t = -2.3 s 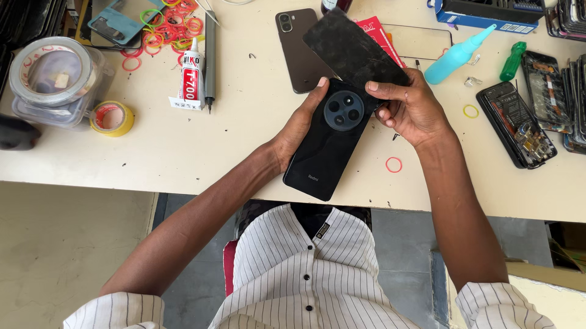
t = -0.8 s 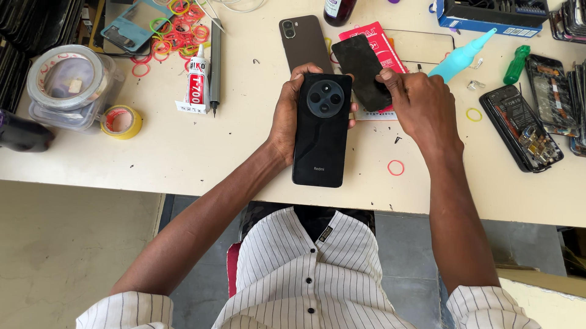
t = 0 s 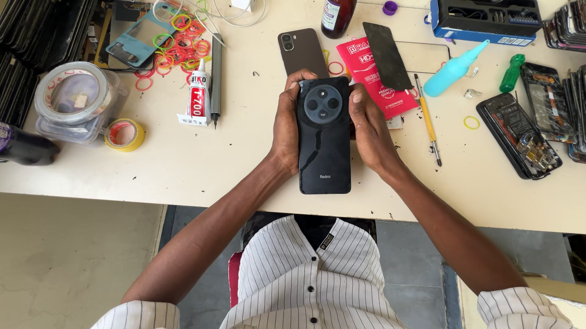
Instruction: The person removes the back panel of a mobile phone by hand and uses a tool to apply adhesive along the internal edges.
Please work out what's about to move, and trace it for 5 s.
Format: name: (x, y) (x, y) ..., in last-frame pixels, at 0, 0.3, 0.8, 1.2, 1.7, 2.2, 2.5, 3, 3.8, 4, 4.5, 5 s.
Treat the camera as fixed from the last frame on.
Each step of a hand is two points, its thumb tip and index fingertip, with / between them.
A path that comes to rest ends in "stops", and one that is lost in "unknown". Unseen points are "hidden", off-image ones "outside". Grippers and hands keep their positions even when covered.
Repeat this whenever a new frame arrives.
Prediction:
black phone body with battery: (324, 136) (317, 137) (320, 146) (320, 145) (341, 139) (336, 139) (333, 135) (334, 134) (335, 135) (337, 137) stops
Redmi phone back panel: (324, 135) (317, 136) (319, 145) (319, 144) (328, 138) (319, 141) (312, 139) (305, 136) (308, 136) (313, 139) (315, 144) (309, 138)
left hand: (294, 83)/(316, 78) (279, 91)/(297, 87) (267, 87)/(295, 97) (270, 86)/(298, 96) (351, 121)/(305, 70) (330, 115)/(324, 82) (318, 112)/(318, 82) (306, 107)/(314, 81) (311, 104)/(314, 78) (320, 108)/(315, 80) (328, 115)/(327, 84) (313, 106)/(317, 83)
right hand: (356, 86)/(352, 111) (346, 103)/(328, 104) (340, 116)/(324, 107) (342, 119)/(329, 92) (343, 123)/(344, 93) (337, 127)/(336, 90) (340, 121)/(339, 86) (343, 118)/(339, 90) (339, 112)/(350, 65) (341, 100)/(341, 85) (341, 99)/(336, 101) (341, 99)/(340, 78)

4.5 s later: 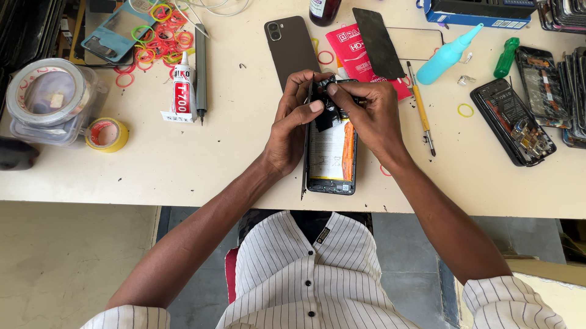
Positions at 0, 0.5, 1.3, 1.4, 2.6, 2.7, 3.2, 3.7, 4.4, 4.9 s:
black phone body with battery: (331, 137) (332, 133) (337, 128) (337, 129) (352, 123) (355, 124) (366, 111) (375, 97) (370, 104) (370, 104)
Redmi phone back panel: (306, 140) (299, 133) (293, 129) (293, 129) (302, 125) (304, 125) (295, 116) (307, 116) (321, 118) (332, 120)
left hand: (319, 109)/(317, 75) (302, 99)/(306, 73) (280, 86)/(308, 58) (278, 85)/(308, 58) (280, 86)/(314, 86) (282, 88)/(310, 79) (270, 81)/(306, 68) (310, 106)/(310, 80) (301, 88)/(325, 90) (301, 100)/(313, 89)
right hand: (332, 90)/(327, 92) (332, 90)/(330, 68) (340, 100)/(350, 56) (341, 101)/(352, 57) (355, 91)/(357, 55) (355, 92)/(357, 55) (371, 82)/(379, 44) (381, 77)/(408, 27) (362, 73)/(357, 52) (349, 91)/(349, 73)

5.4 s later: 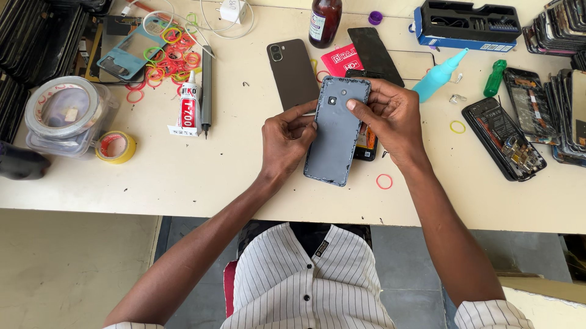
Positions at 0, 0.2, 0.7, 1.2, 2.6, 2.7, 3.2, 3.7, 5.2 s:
right hand: (349, 104)/(350, 85) (349, 102)/(350, 78) (343, 111)/(346, 73) (343, 115)/(347, 78) stops

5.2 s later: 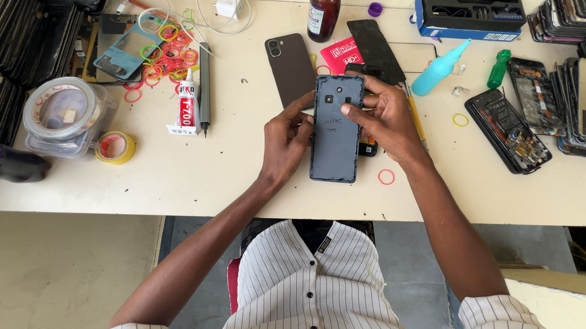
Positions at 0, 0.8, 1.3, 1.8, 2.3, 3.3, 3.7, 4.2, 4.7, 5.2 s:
Redmi phone back panel: (337, 129) (337, 134) (340, 132) (339, 131) (336, 135) (344, 124) (339, 120) (340, 117) stops
left hand: (308, 122)/(314, 94) (311, 136)/(309, 93) (310, 136)/(310, 91) (313, 129)/(312, 94) (311, 136)/(308, 92) (320, 123)/(319, 128) (316, 126)/(313, 129) (312, 123)/(311, 124) (306, 113)/(309, 119) (314, 117)/(316, 114)
right hand: (343, 109)/(346, 74) (341, 115)/(342, 75) (342, 113)/(344, 73) (342, 111)/(344, 71) (341, 116)/(342, 75) (333, 118)/(335, 110) (329, 126)/(330, 110) (331, 124)/(334, 110) (332, 124)/(334, 112) (328, 121)/(331, 108)

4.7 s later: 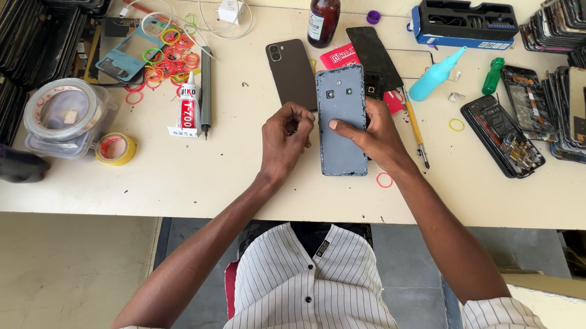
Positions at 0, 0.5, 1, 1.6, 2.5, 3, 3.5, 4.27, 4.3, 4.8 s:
left hand: (307, 117)/(310, 123) (315, 121)/(317, 118) (314, 131)/(315, 134) (313, 121)/(318, 120) (312, 118)/(319, 118) (314, 128)/(316, 132) (314, 123)/(319, 128) (313, 125)/(318, 127) (312, 123)/(318, 125) (314, 132)/(316, 135)

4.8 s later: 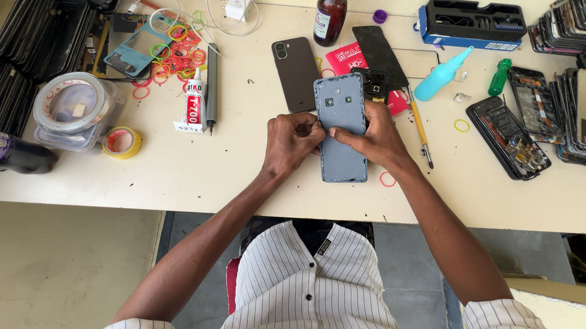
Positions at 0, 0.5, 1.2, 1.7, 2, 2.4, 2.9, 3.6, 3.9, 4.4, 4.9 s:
left hand: (319, 130)/(321, 133) (319, 121)/(326, 122) (321, 130)/(323, 134) (321, 124)/(325, 130) (320, 128)/(322, 134) (317, 120)/(324, 124) (321, 131)/(321, 136) (329, 124)/(327, 125) (322, 122)/(321, 128) (323, 128)/(315, 130) (324, 132)/(320, 132)

